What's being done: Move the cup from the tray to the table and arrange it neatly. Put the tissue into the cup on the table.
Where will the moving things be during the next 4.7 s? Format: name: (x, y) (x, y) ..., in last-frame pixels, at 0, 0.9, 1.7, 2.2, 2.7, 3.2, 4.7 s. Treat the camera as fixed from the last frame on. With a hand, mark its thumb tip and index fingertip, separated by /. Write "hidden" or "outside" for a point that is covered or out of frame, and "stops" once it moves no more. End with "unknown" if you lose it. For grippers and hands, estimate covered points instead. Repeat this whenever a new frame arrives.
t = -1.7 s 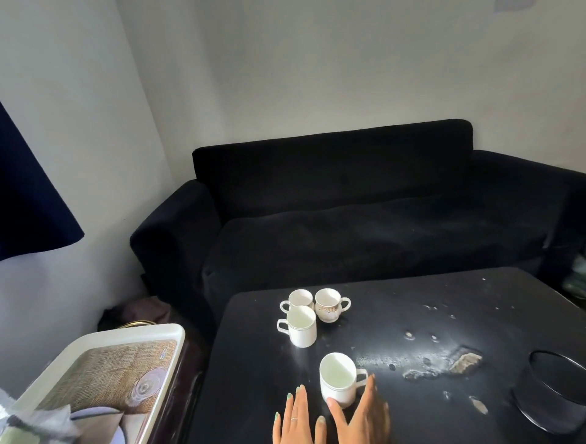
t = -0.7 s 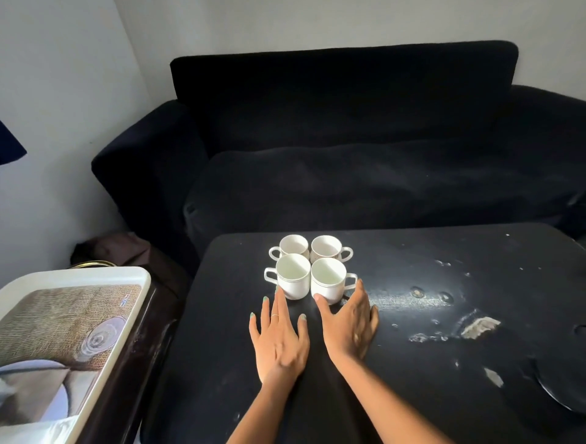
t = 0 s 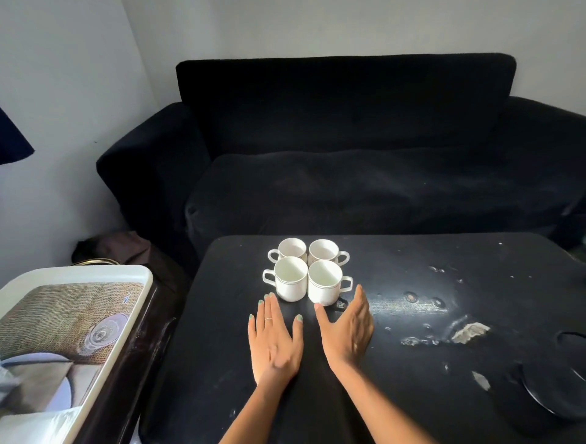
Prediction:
bunch of white tissues: (35, 428) (35, 428) (35, 428) (34, 430) (5, 402) (25, 390) outside
left hand: (294, 313)/(267, 290) (218, 410)/(190, 349) outside/(28, 424) outside/(37, 424) (36, 443)/outside outside outside
right hand: (318, 305)/(360, 288) (236, 404)/(237, 362) (28, 429)/(65, 400) (34, 430)/(54, 404) (27, 401)/(37, 394) (28, 405)/(43, 383) outside/(36, 431)

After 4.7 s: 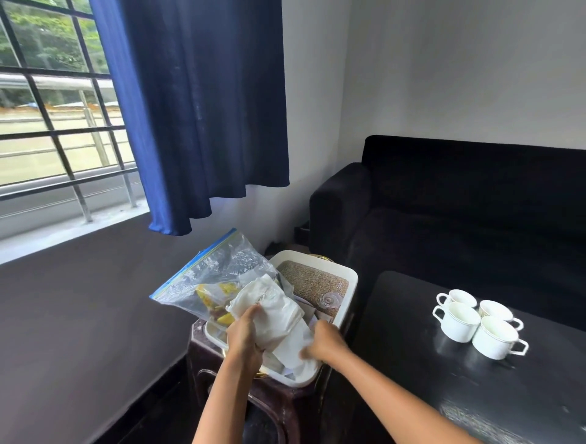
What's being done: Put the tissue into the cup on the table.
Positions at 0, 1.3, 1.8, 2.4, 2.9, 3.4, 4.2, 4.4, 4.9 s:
bunch of white tissues: (267, 311) (298, 309) (307, 310) (321, 311) (373, 323) (484, 335) outside outside outside
left hand: (261, 305)/(260, 307) (275, 287)/(299, 297) (304, 294)/(316, 308) (312, 304)/(317, 308) (365, 310)/(374, 312) (468, 312)/(487, 318) outside outside outside
right hand: (300, 354)/(311, 334) (302, 311)/(304, 308) (308, 311)/(311, 308) (353, 323)/(358, 328) (389, 314)/(387, 306) (495, 340)/(509, 347) outside outside outside

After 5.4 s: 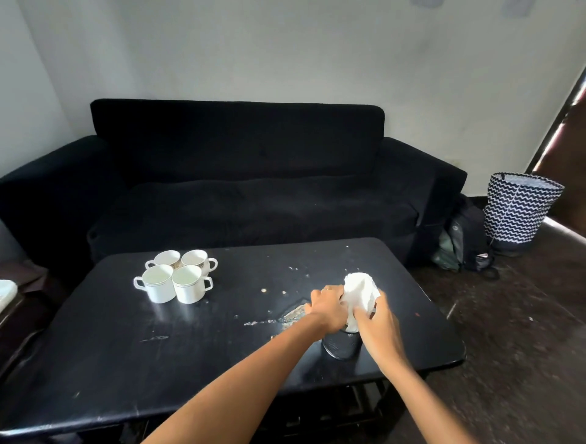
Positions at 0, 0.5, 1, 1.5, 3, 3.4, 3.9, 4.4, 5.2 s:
bunch of white tissues: (359, 297) (351, 309) (350, 310) (338, 312) (264, 280) (251, 256) (242, 240) stops
black mesh cup: (342, 338) (342, 338) (342, 338) (333, 328) (259, 295) (246, 269) (240, 251) stops
left hand: (338, 302)/(345, 309) (340, 311)/(339, 285) (327, 337)/(315, 321) (317, 354)/(314, 321) (251, 314)/(235, 292) (240, 289)/(225, 274) (236, 274)/(220, 261) (235, 274)/(219, 261) (224, 333)/(225, 307)
right hand: (357, 308)/(364, 289) (362, 318)/(364, 294) (378, 313)/(371, 314) (362, 325)/(356, 324) (268, 327)/(278, 293) (259, 293)/(265, 267) (259, 275)/(259, 253) (257, 273)/(257, 250) (239, 335)/(233, 307)

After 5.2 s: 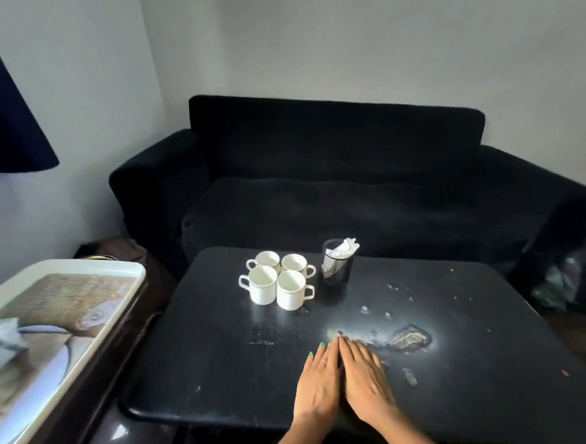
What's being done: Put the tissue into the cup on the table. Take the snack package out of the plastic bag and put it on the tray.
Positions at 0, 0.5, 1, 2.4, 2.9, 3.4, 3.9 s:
left hand: (334, 354)/(334, 325) (274, 384)/(264, 334) (55, 363)/(22, 307) outside outside outside outside
right hand: (349, 359)/(340, 326) (287, 373)/(277, 323) (93, 388)/(78, 337) outside outside outside outside/(21, 314)

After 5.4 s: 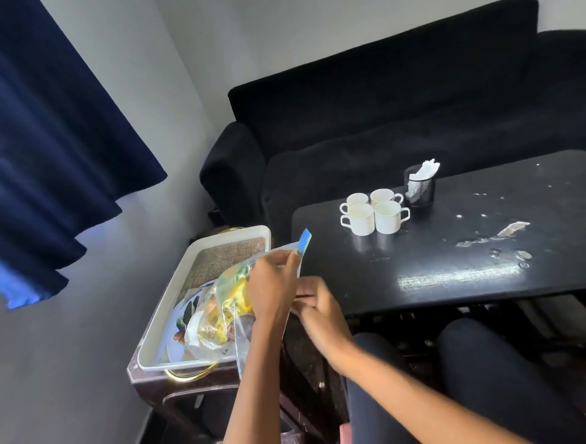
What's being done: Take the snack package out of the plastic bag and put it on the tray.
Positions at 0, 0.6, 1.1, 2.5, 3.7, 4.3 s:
green and orange snack packet: (229, 286) (236, 282) (238, 282) (237, 284) (239, 285) (242, 283)
left hand: (294, 249)/(295, 256) (308, 265)/(314, 272) (314, 262)/(316, 265) (299, 257)/(301, 255) (290, 278)/(293, 285) (290, 292)/(292, 297)
right hand: (292, 302)/(290, 287) (322, 266)/(313, 268) (321, 267)/(313, 273) (304, 283)/(303, 285) (308, 287)/(311, 283) (290, 300)/(296, 305)

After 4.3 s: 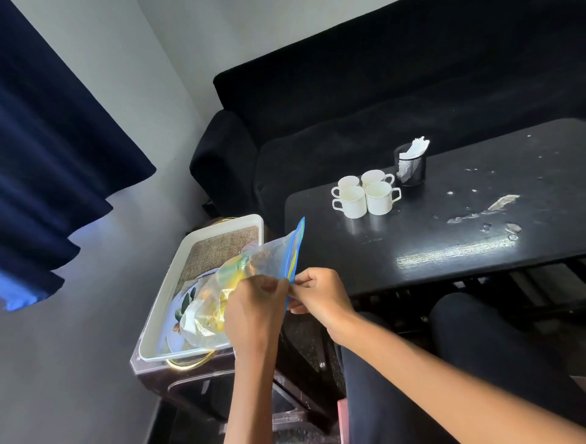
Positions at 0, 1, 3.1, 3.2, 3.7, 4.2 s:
green and orange snack packet: (233, 271) hidden (257, 266) (259, 255) (303, 249) (314, 190)
left hand: (281, 277)/(283, 282) (272, 279)/(267, 274) (230, 272)/(230, 278) (231, 272)/(231, 278) (229, 275)/(232, 284) (257, 282)/(255, 289)
right hand: (282, 285)/(288, 289) (273, 303)/(275, 308) (247, 261)/(269, 244) (253, 258)/(273, 236) (317, 251)/(335, 227) (328, 190)/(335, 176)

